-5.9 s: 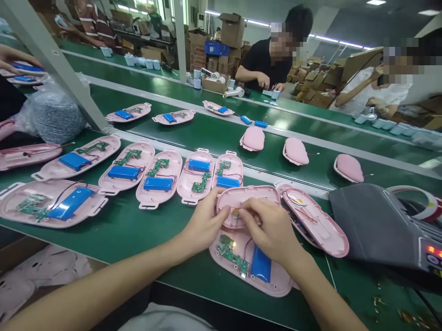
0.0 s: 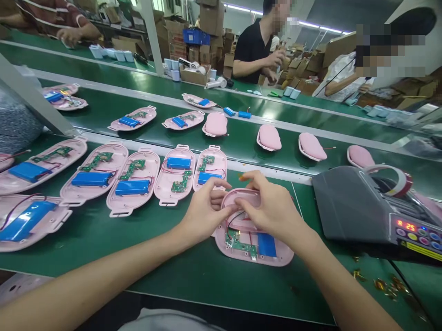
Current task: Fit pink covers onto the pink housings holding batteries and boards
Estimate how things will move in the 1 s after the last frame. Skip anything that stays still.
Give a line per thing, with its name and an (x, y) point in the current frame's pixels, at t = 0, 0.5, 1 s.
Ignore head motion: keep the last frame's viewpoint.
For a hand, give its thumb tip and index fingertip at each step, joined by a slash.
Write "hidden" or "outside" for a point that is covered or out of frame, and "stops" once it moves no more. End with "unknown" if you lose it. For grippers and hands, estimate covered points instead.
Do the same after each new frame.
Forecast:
left hand: (242, 207)/(231, 192) (241, 204)/(241, 198) (236, 205)/(235, 204)
right hand: (241, 197)/(241, 182) (246, 198)/(245, 204) (242, 194)/(250, 199)

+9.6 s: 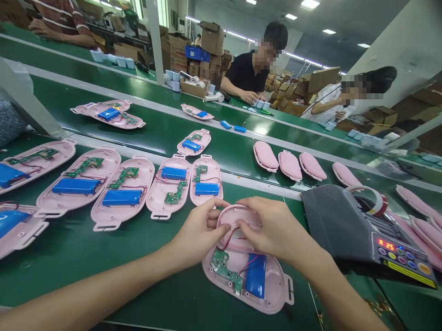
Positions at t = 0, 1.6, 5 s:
pink oval cover with wires: (247, 228) (250, 222) (279, 160)
pink housing with battery and board: (194, 143) (194, 143) (222, 203)
left hand: (234, 227)/(231, 211) (235, 217)/(227, 202) (241, 198)/(224, 179)
right hand: (241, 219)/(236, 211) (394, 285)/(378, 285) unknown

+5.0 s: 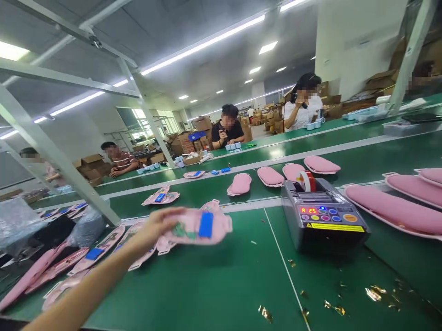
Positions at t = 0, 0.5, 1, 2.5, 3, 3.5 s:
pink housing with battery and board: (197, 226) (223, 276) (215, 272) stops
pink oval cover with wires: hidden hidden outside hidden (219, 235) (218, 240)
left hand: (185, 215)/(187, 209) (205, 265)/(215, 261) (208, 240)/(211, 243) unknown

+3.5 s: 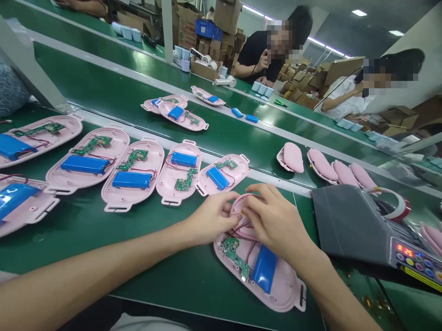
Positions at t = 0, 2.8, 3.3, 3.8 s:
pink oval cover with wires: (253, 217) (270, 135) stops
pink housing with battery and board: (180, 115) (207, 241) (215, 250) (229, 271)
left hand: (247, 219)/(248, 211) (238, 294)/(238, 253) (253, 261)/(251, 263) (244, 241)/(247, 245)

